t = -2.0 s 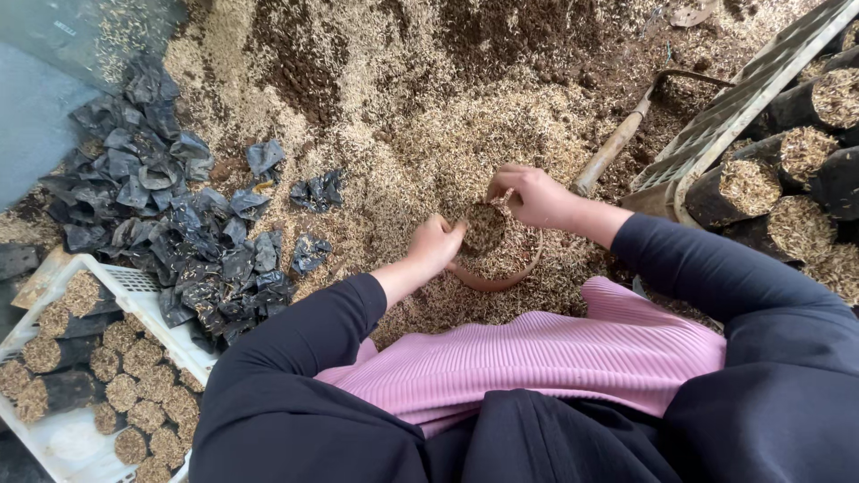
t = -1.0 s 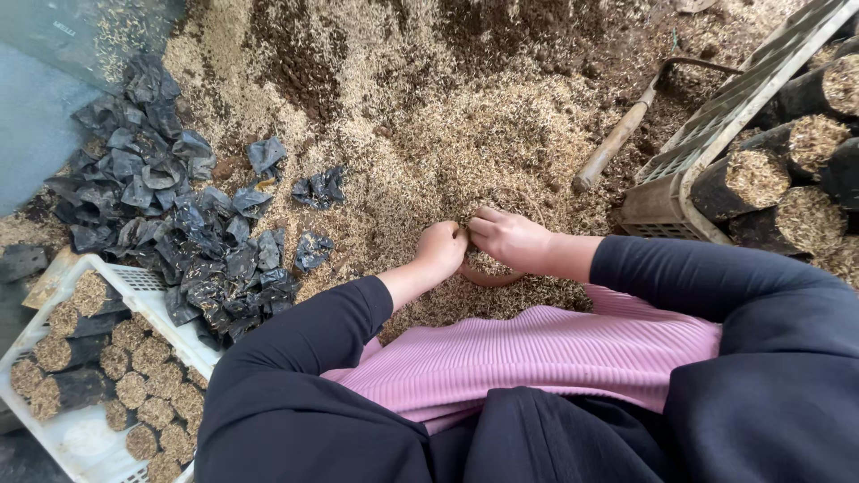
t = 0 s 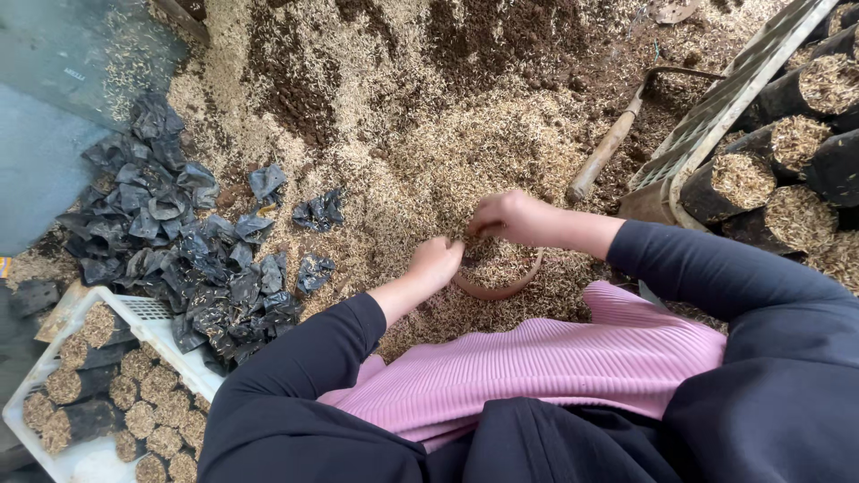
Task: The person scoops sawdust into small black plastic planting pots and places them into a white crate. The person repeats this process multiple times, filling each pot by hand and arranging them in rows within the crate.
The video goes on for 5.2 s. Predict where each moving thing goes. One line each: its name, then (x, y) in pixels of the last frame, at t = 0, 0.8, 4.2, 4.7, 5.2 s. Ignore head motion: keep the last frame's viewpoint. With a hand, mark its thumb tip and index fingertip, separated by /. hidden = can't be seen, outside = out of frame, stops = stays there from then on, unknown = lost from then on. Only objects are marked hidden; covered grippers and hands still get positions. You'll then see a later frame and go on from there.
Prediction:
left hand: (460, 240)/(456, 256) (462, 232)/(457, 236) (363, 204)/(339, 202) (279, 272)/(255, 260) (297, 282)/(261, 252)
right hand: (479, 240)/(471, 237) (486, 261)/(476, 255) (691, 18)/(688, 13) (475, 201)/(477, 190) (472, 237)/(472, 230)

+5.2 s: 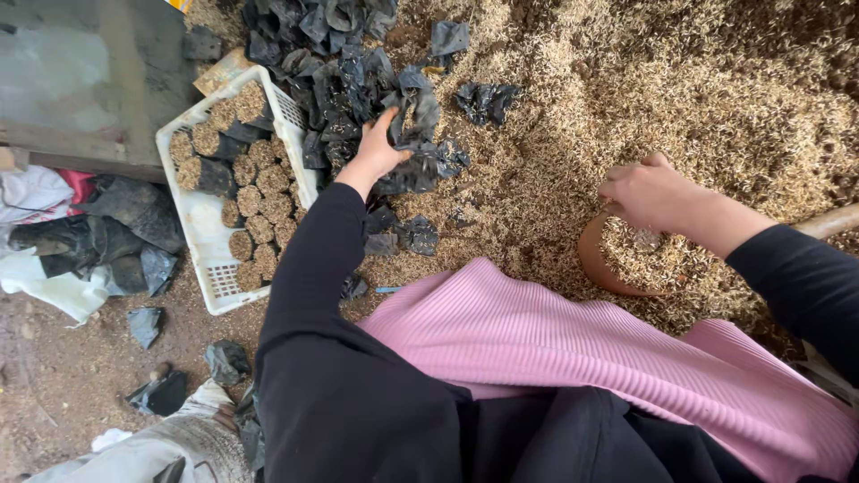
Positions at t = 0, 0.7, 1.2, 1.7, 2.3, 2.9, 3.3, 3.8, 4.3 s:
small black plastic planting pot: (409, 118) (524, 141) (556, 143) (575, 149) (571, 155) (578, 154) (566, 157) (533, 123) (611, 196)
left hand: (410, 156)/(393, 109) (505, 130)/(501, 137) (555, 118)/(547, 133) (553, 140)/(539, 141) (558, 140)/(554, 137) (555, 152)/(574, 134) (536, 150)/(539, 142) (520, 135)/(511, 134) (601, 182)/(588, 183)
right hand: (609, 217)/(612, 209) (544, 145)/(541, 142) (600, 127)/(598, 108) (607, 138)/(599, 132) (599, 159)/(598, 138) (597, 148)/(600, 136) (577, 144)/(583, 134) (580, 183)/(577, 156) (653, 148)/(653, 130)

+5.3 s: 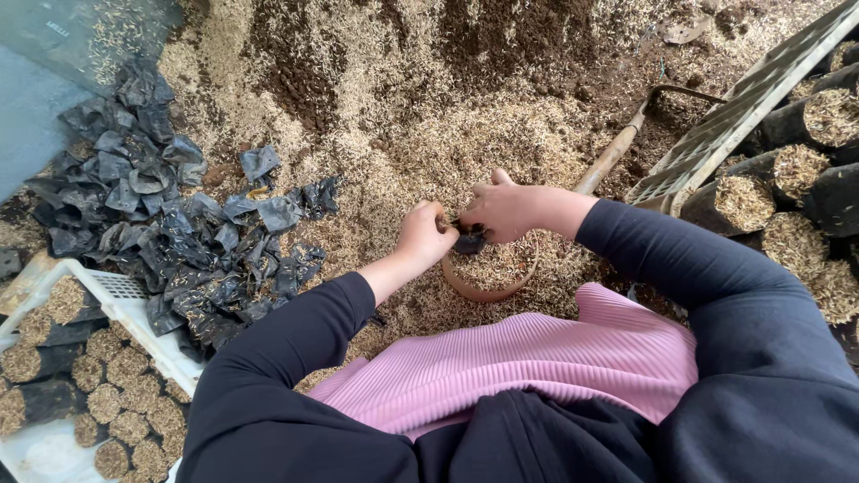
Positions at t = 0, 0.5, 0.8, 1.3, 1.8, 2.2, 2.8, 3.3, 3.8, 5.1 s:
small black plastic planting pot: (468, 236) (474, 237) (475, 246) (484, 228) (472, 229) (484, 231) (480, 227) (460, 234) (470, 232) (459, 236)
left hand: (448, 231)/(440, 226) (457, 233)/(469, 226) (458, 239)/(476, 229) (465, 229)/(475, 212) (459, 230)/(469, 217) (463, 233)/(471, 226) (460, 230)/(472, 208) (449, 238)/(455, 216) (451, 225)/(464, 215) (448, 233)/(454, 220)
right hand: (494, 235)/(478, 231) (505, 160)/(523, 135) (481, 199)/(479, 165) (468, 195)/(481, 187) (495, 237)/(495, 234) (462, 164)/(464, 145) (470, 181)/(474, 155) (486, 251)/(465, 237) (455, 167)/(459, 155) (490, 248)/(473, 239)

